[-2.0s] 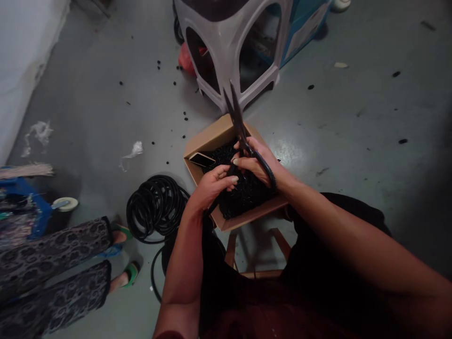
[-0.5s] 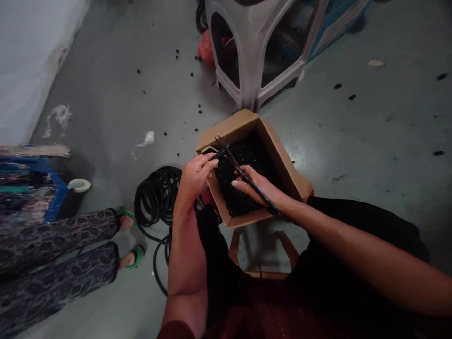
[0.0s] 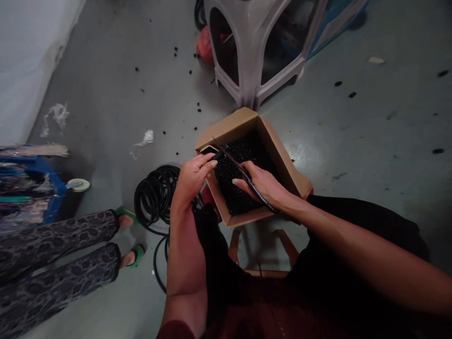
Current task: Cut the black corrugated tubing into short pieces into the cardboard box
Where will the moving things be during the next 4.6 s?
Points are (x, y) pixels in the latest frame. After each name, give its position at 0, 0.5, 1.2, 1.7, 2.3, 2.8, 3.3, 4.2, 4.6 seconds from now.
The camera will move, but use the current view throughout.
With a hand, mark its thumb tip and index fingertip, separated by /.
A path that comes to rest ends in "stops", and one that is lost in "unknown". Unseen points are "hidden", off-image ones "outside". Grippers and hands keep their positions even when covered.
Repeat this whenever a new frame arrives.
large black-handled scissors: (243, 173) (244, 174) (244, 173) (247, 172) (248, 170) (248, 174) (247, 177) (260, 146) (270, 137)
long black corrugated tubing: (213, 159) (213, 159) (215, 162) (216, 160) (215, 159) (215, 161) (215, 166) (242, 170) (244, 167)
left hand: (215, 161)/(219, 157) (216, 161)/(219, 157) (219, 163)/(223, 168) (222, 163)/(226, 157) (222, 162)/(222, 158) (220, 164)/(223, 158) (220, 170)/(224, 165) (246, 176)/(252, 165) (249, 175)/(250, 159)
right hand: (236, 181)/(238, 174) (238, 179)/(240, 176) (239, 179)/(241, 174) (243, 177)/(246, 174) (244, 174)/(247, 173) (245, 177)/(247, 176) (247, 183)/(249, 182) (251, 165)/(252, 154) (257, 156)/(259, 145)

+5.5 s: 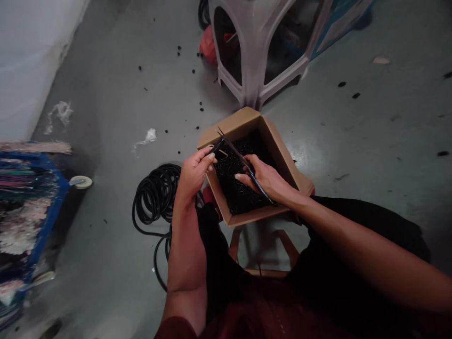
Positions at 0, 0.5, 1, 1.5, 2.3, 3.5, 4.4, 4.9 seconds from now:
long black corrugated tubing: (214, 151) (217, 154) (219, 155) (218, 155) (218, 156) (219, 159) stops
left hand: (214, 155)/(217, 149) (219, 153)/(226, 151) (222, 155)/(229, 157) (221, 157)/(227, 157) (221, 160)/(224, 154) (222, 163)/(227, 155) (225, 161)/(227, 170) (223, 162)/(220, 175)
right hand: (238, 176)/(241, 163) (238, 179)/(239, 165) (240, 176)/(241, 171) (242, 174)/(244, 172) (242, 176)/(245, 172) (240, 179)/(242, 173) (245, 177)/(247, 175) (243, 178)/(246, 177)

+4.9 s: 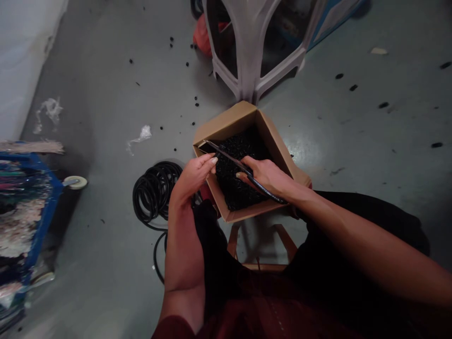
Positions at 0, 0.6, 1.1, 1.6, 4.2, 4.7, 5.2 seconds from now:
large black-handled scissors: (244, 169) (241, 175) (252, 144) (265, 136) (266, 128) (261, 128) (286, 124)
long black corrugated tubing: (215, 158) (212, 163) (231, 157) (250, 158) (242, 177) (238, 178) (246, 159)
left hand: (217, 158)/(215, 172) (214, 165)/(212, 176) (233, 161)/(237, 169) (255, 171)/(251, 147) unknown
right hand: (239, 174)/(243, 172) (239, 181)/(242, 179) (241, 157)/(246, 155) (252, 153)/(256, 144) (247, 149)/(255, 139) (246, 149)/(252, 139) (261, 130)/(270, 124)

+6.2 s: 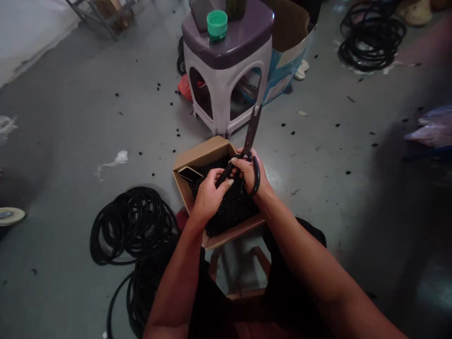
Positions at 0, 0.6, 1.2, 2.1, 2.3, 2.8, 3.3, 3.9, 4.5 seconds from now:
large black-handled scissors: (249, 151) (227, 167) (218, 179) (219, 182) (219, 181) (220, 185) (233, 189) (236, 193) (244, 174)
long black corrugated tubing: (224, 175) (193, 161) (190, 165) (194, 170) (195, 170) (195, 172) (209, 177) (212, 183) (229, 189)
left hand: (228, 179)/(226, 172) (190, 167)/(193, 160) (188, 171)/(192, 163) (194, 175)/(200, 168) (195, 176)/(199, 169) (194, 179)/(200, 172) (209, 182)/(212, 191) (213, 185)/(210, 196) (230, 194)/(233, 194)
right hand: (232, 160)/(238, 152) (218, 173)/(219, 166) (211, 191)/(212, 182) (211, 194)/(213, 183) (212, 192)/(213, 184) (215, 191)/(215, 189) (228, 197)/(230, 194) (233, 200)/(236, 200) (233, 183)/(236, 179)

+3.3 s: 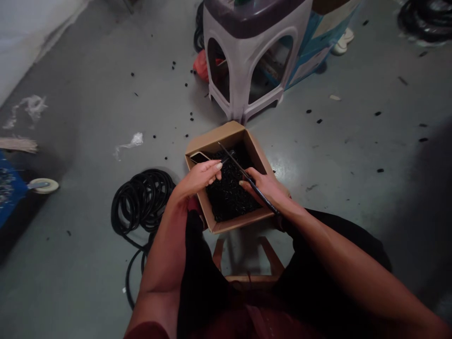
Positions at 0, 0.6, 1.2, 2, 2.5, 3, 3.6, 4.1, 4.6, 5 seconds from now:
large black-handled scissors: (246, 176) (249, 180) (261, 160) (265, 156) (245, 173) (245, 173) (247, 175) (246, 177) (245, 181) (245, 182)
long black corrugated tubing: (223, 161) (225, 168) (243, 175) (226, 158) (218, 156) (221, 160) (224, 163) (222, 165) (220, 169) (219, 169)
left hand: (223, 166)/(224, 175) (226, 170)/(222, 181) (244, 180)/(246, 181) (226, 166)/(227, 160) (217, 162)/(218, 155) (219, 167)/(222, 160) (221, 170)/(224, 163) (220, 171)/(222, 164) (217, 173)/(220, 171) (216, 173)/(219, 173)
right hand: (241, 183)/(243, 181) (246, 187)/(249, 188) (248, 169)/(251, 166) (251, 165)/(254, 161) (238, 181)/(236, 173) (238, 184)/(237, 173) (239, 184)/(240, 175) (242, 184)/(242, 180) (243, 188)/(243, 185) (243, 188)/(244, 186)

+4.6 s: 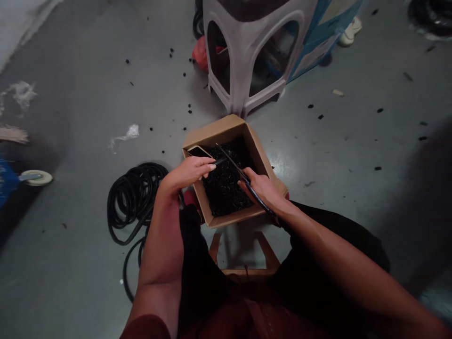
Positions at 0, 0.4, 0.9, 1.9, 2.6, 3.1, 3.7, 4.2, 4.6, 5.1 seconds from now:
large black-handled scissors: (243, 176) (243, 177) (249, 168) (247, 169) (248, 171) (247, 171) (246, 171) (244, 173) (243, 175) (242, 183)
long black corrugated tubing: (218, 163) (217, 163) (218, 151) (221, 156) (224, 157) (222, 156) (225, 159) (222, 160) (221, 163) (222, 173)
left hand: (215, 167)/(218, 165) (214, 167)/(217, 167) (218, 154)/(216, 167) (223, 160)/(226, 157) (223, 162)/(229, 157) (222, 161)/(227, 161) (224, 163)/(229, 159) (222, 165)/(225, 160) (222, 167)/(221, 173) (223, 179)/(218, 184)
right hand: (241, 183)/(242, 180) (241, 183)/(242, 181) (242, 174)/(244, 172) (241, 177)/(242, 171) (239, 180)/(240, 173) (239, 179)/(242, 172) (239, 180)/(244, 171) (243, 179)/(243, 176) (242, 182)/(242, 179) (244, 189)/(244, 187)

